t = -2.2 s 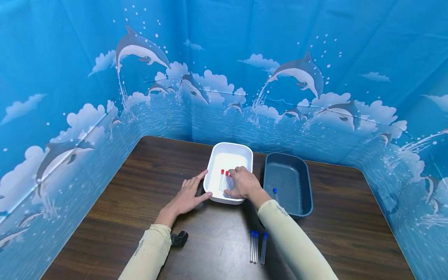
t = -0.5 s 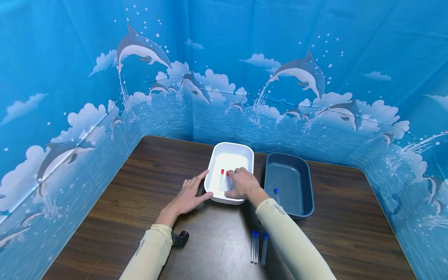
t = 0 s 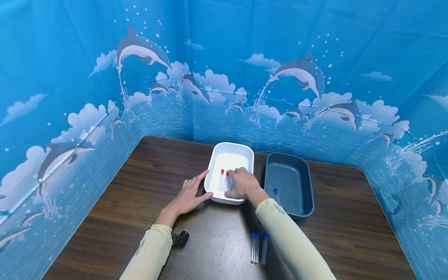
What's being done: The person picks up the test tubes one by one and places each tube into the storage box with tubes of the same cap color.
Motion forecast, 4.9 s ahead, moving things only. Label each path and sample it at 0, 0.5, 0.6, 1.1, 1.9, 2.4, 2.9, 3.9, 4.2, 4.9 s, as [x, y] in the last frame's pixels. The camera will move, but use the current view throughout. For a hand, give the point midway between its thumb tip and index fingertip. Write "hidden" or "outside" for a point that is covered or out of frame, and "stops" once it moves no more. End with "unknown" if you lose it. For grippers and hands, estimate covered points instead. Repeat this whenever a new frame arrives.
right hand: [221, 184] [221, 184] [221, 184] [221, 183] [220, 181] [221, 180] [226, 181] [263, 190] [279, 197] [304, 204]

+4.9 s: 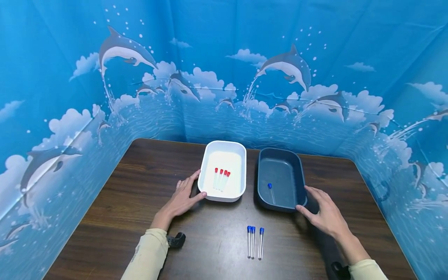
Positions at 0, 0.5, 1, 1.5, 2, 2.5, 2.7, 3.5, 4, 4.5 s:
left hand: [198, 182] [197, 182] [196, 190] [200, 208] [218, 229] [237, 239] [242, 240] [254, 240] stops

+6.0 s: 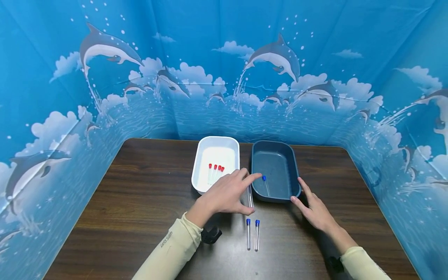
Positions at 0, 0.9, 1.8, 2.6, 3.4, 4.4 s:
blue-capped test tube: [250, 194] [265, 178] [271, 176] hidden hidden [271, 178]
left hand: [254, 193] [269, 177] [276, 175] stops

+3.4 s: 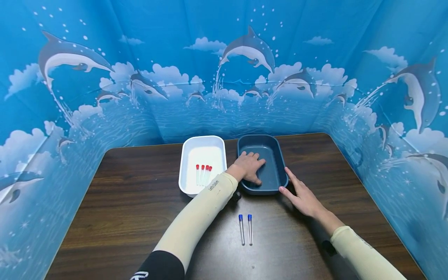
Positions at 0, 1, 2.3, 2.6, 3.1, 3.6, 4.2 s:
left hand: [259, 172] [260, 169] [248, 203] [243, 220] [245, 230] [245, 229] [245, 225]

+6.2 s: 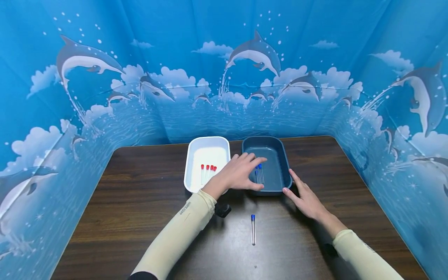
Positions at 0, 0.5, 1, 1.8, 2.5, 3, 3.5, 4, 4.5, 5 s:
left hand: [261, 173] [264, 171] [266, 174] [266, 177] [266, 177] [267, 175] [263, 173] [261, 178] [261, 194] [256, 222]

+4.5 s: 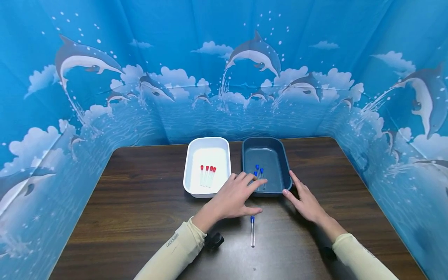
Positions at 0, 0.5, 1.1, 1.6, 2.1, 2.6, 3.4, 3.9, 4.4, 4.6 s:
blue-capped test tube: [253, 231] [253, 231] [253, 231] [253, 232] [252, 232] [253, 228] [254, 206] [256, 194] [259, 183] [259, 180]
left hand: [261, 196] [255, 223] [257, 233] [257, 234] [256, 233] [256, 228] [259, 206] [259, 194] [261, 183] [262, 180]

